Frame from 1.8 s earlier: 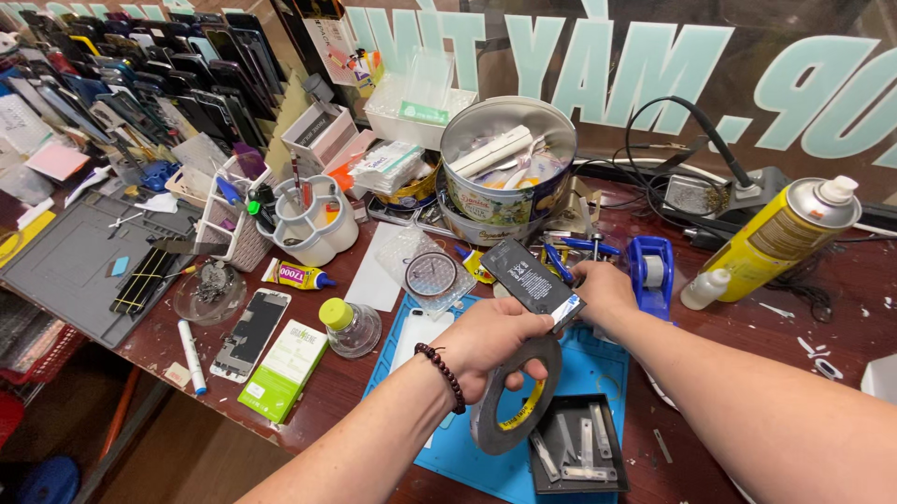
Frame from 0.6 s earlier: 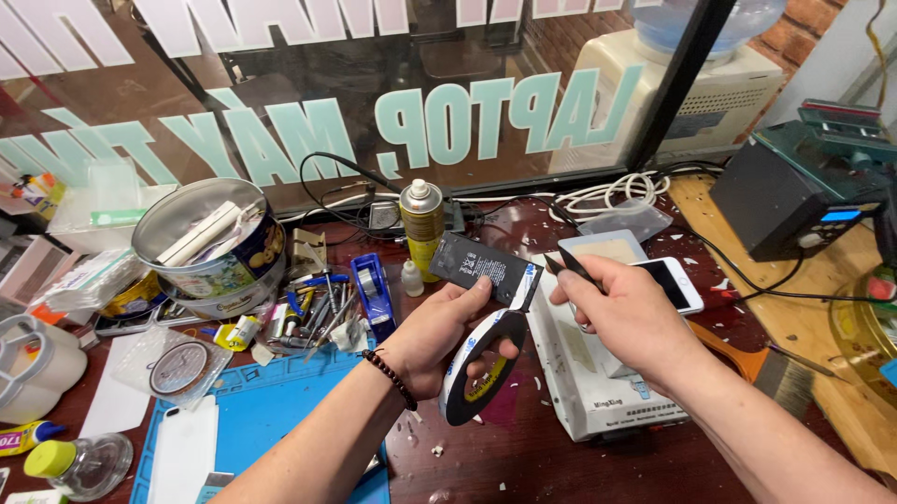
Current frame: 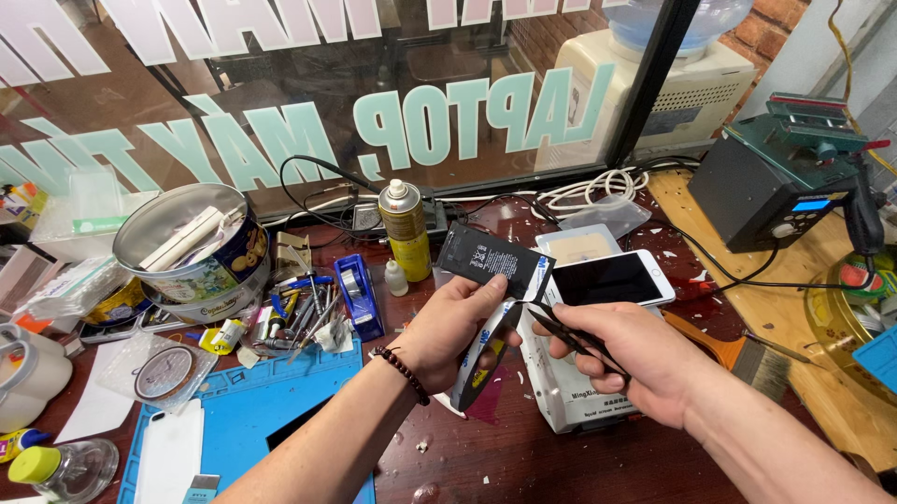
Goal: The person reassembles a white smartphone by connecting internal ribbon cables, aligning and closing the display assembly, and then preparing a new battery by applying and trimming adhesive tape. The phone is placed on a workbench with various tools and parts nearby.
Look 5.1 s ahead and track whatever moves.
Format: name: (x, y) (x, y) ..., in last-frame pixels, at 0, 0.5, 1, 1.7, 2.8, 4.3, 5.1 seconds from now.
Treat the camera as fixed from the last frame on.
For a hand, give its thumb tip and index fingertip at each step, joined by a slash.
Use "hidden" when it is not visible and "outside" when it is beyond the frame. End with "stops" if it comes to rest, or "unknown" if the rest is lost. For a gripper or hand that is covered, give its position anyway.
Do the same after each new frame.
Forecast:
black phone battery: (495, 262) (500, 264) (517, 256) (529, 240) (472, 221) (470, 235) (479, 241)
roll of double-sided tape with yellow core: (484, 354) (480, 354) (488, 345) (511, 330) (454, 311) (450, 326) (454, 332)
black thread snips: (575, 340) (571, 337) (585, 332) (598, 307) (535, 295) (543, 311) (550, 312)
left hand: (502, 278)/(508, 296) (511, 281)/(517, 300) (523, 275)/(525, 291) (537, 257)/(541, 267) (477, 238)/(485, 252) (476, 251)/(484, 265) (484, 259)/(489, 279)
right hand: (560, 306)/(545, 336) (556, 311)/(544, 331) (569, 306)/(555, 326) (580, 277)/(574, 301) (520, 263)/(499, 294) (532, 283)/(512, 302) (536, 287)/(519, 310)

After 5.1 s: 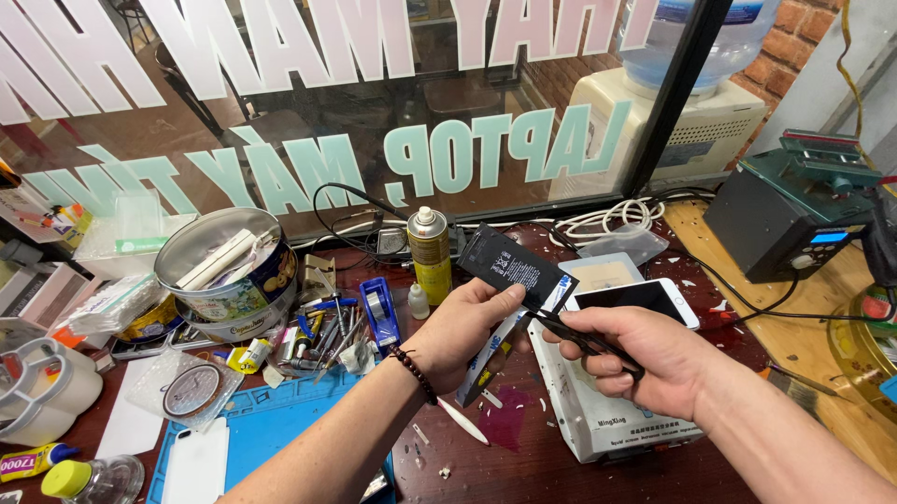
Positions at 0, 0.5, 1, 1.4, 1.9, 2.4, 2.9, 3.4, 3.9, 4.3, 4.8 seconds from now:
black phone battery: (516, 270) (522, 268) (525, 269) (530, 271) (515, 272) (512, 262) (507, 265) (500, 291) (506, 309) (501, 322) (510, 301)
roll of double-sided tape with yellow core: (491, 358) (493, 357) (499, 357) (504, 357) (493, 357) (486, 366) (480, 367) (448, 342) (449, 345) (447, 349) (460, 356)
black thread snips: (584, 340) (588, 340) (589, 337) (592, 339) (600, 269) (579, 260) (571, 274) (563, 294) (572, 301) (564, 306) (578, 298)
left hand: (521, 287)/(525, 307) (526, 285)/(532, 302) (530, 282)/(534, 302) (533, 284)/(537, 304) (517, 282)/(523, 301) (527, 298)/(519, 320) (524, 305)/(512, 319) (469, 272)/(470, 287) (469, 278)/(472, 288) (472, 281)/(475, 290) (475, 290)/(482, 302)
right hand: (571, 316)/(554, 338) (573, 318)/(559, 335) (578, 318)/(564, 335) (577, 318)/(563, 333) (576, 278)/(577, 290) (560, 272)/(557, 286) (548, 291)/(544, 292) (539, 312)/(542, 320) (549, 321)/(548, 324) (543, 328)/(542, 329) (552, 316)/(552, 322)

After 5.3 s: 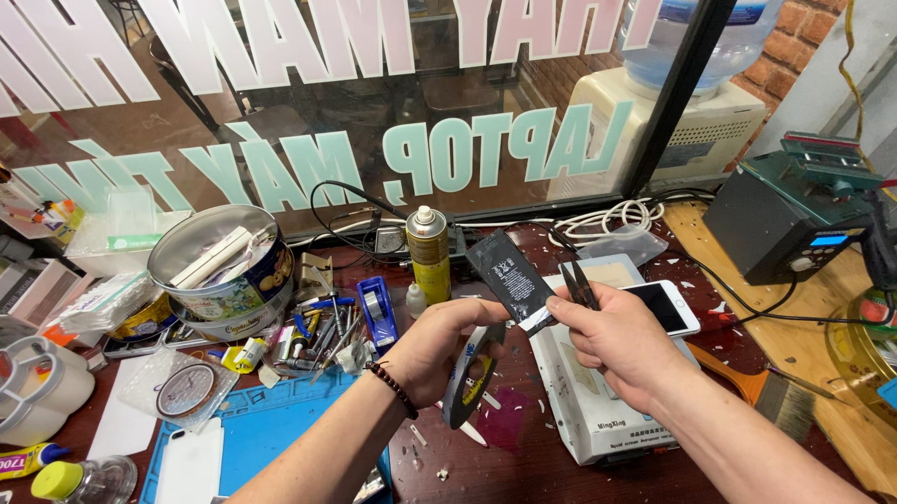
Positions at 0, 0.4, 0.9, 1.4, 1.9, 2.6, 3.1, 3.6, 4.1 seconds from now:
black phone battery: (513, 281) (499, 283) (493, 285) (520, 271) (507, 277) (509, 302) (620, 270) (649, 336) (649, 324)
roll of double-sided tape with yellow core: (474, 372) (464, 381) (457, 380) (462, 363) (468, 378) (467, 360) (470, 382) (540, 404) (559, 408)
black thread snips: (579, 288) (564, 289) (561, 290) (581, 285) (567, 287) (577, 300) (700, 280) (706, 347) (646, 347)
left hand: (493, 311)/(506, 317) (512, 327)/(501, 341) (506, 326)/(495, 341) (466, 332)/(476, 290) (485, 328)/(496, 308) (470, 282)/(489, 292) (486, 342)/(486, 310) (572, 384)/(556, 326) (594, 405)/(569, 323)
right hand: (554, 304)/(549, 305) (540, 300)/(533, 306) (534, 303)/(531, 306) (554, 293)/(556, 296) (545, 294)/(545, 299) (549, 316)/(548, 314) (662, 284)/(662, 281) (678, 350)/(693, 354) (614, 354)/(613, 372)

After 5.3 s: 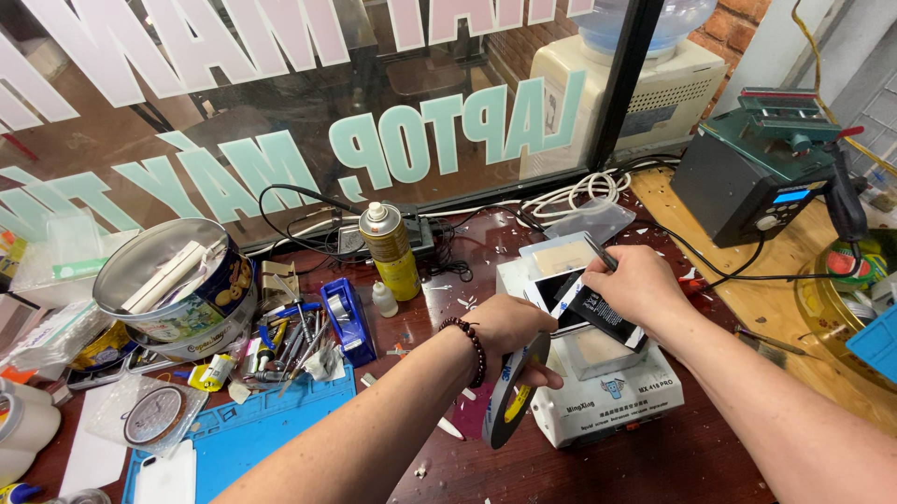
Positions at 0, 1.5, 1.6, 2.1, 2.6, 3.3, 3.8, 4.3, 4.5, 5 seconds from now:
roll of double-sided tape with yellow core: (516, 391) (525, 385) (524, 384) (529, 380) (527, 379) (526, 380) (466, 369) (401, 352) (352, 380) (229, 403)
black thread snips: (603, 255) (599, 276) (602, 290) (595, 312) (588, 308) (578, 305) (593, 284) (440, 293) (378, 320) (375, 317)
left hand: (557, 326)/(551, 336) (550, 313)/(550, 328) (551, 314)/(550, 328) (549, 306)/(548, 327) (549, 306)/(548, 325) (548, 305)/(547, 322) (496, 307)/(502, 315) (374, 295)/(401, 301) (344, 327)/(356, 338) (250, 366)/(248, 366)
right hand: (587, 282)/(595, 282) (586, 282)/(592, 267) (594, 304)/(596, 280) (589, 323)/(586, 301) (582, 321)/(577, 296) (575, 315)/(568, 298) (570, 297)/(590, 284) (432, 310)/(425, 307) (376, 337)/(378, 323) (382, 325)/(394, 331)

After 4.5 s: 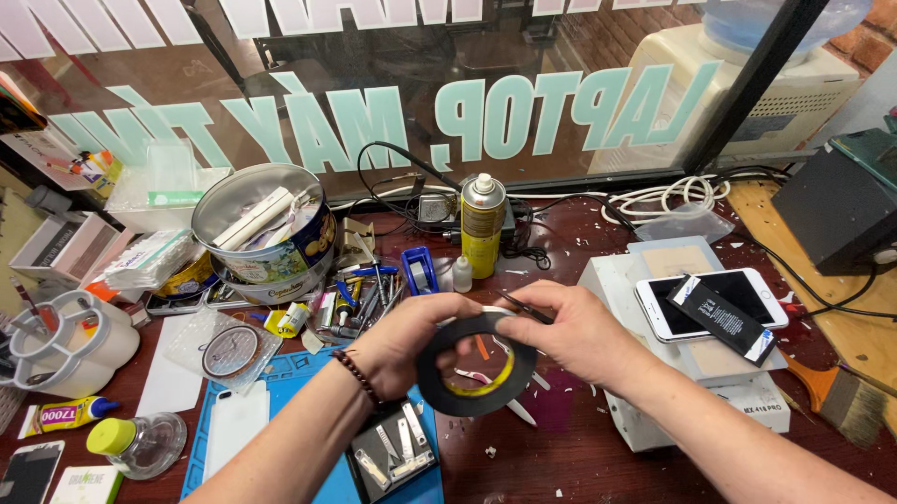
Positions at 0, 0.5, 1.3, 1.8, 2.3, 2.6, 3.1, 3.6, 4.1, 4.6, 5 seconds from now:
black phone battery: (722, 321) (722, 321) (735, 325) (750, 306) (689, 252) (681, 265) (709, 301) (768, 291) (764, 279) (770, 276) (788, 265)
roll of double-sided tape with yellow core: (475, 363) (315, 359) (326, 357) stops
black thread snips: (524, 307) (518, 302) (801, 333) (877, 333) (821, 276) (857, 379) (766, 405) stops
left hand: (469, 307)/(478, 319) (336, 326)/(331, 325) (666, 301)/(668, 300) (718, 265)/(709, 274) (656, 237)/(661, 239) (645, 254)/(652, 253) (674, 285)/(674, 286) (723, 265)/(725, 279) (746, 280)/(738, 280) (749, 283)/(751, 273) (769, 285)/(770, 268)
right hand: (504, 322)/(498, 307) (503, 310)/(510, 317) (758, 376)/(785, 317) (800, 345)/(817, 299) (805, 246)/(781, 260) (843, 359)/(838, 369) (786, 374)/(792, 386) (829, 287)/(821, 304) (831, 285)/(809, 289) (833, 281)/(816, 286) (844, 268)/(829, 273)

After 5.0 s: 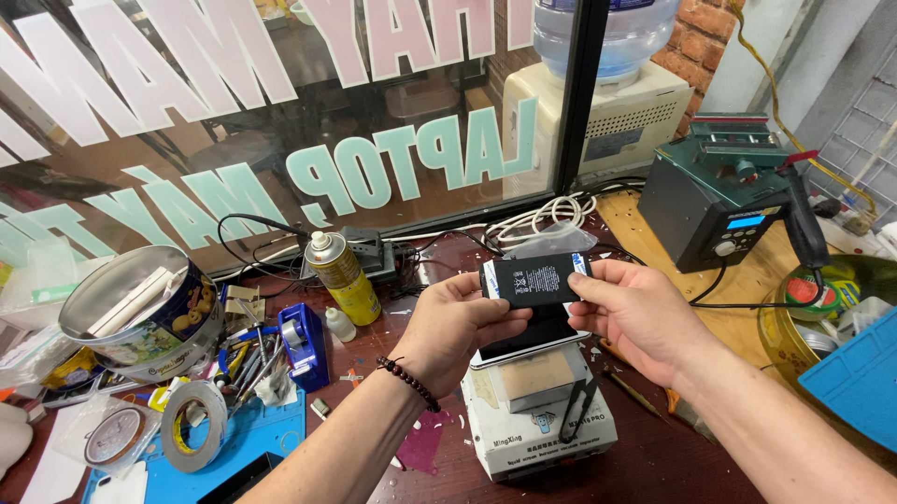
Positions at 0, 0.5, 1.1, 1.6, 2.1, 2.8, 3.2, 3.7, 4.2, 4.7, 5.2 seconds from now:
black phone battery: (537, 280) (533, 289) (499, 272) (491, 259) (487, 261) (491, 266) (491, 275) (527, 268) (551, 264) (547, 262) (563, 269)
black thread snips: (577, 409) (577, 409) (577, 409) (577, 409) (577, 409) (577, 409) (578, 418) (643, 333) (645, 334) (641, 332) (672, 263)
left hand: (504, 303)/(512, 287) (498, 297)/(509, 295) (489, 287)/(497, 270) (486, 269)/(485, 260) (465, 241)/(481, 251) (505, 281)/(512, 276) (514, 292)/(515, 283) (554, 282)/(559, 275) (580, 281)/(582, 275) (575, 281)/(578, 274) (582, 296)/(578, 287)
right hand: (575, 277)/(569, 283) (573, 287)/(564, 287) (541, 287)/(529, 289) (531, 291)/(524, 269) (529, 289)/(532, 255) (565, 287)/(555, 289) (573, 419)/(609, 406) (645, 342)/(636, 335) (636, 303)/(609, 305) (634, 302)/(611, 313) (630, 282)/(617, 277)

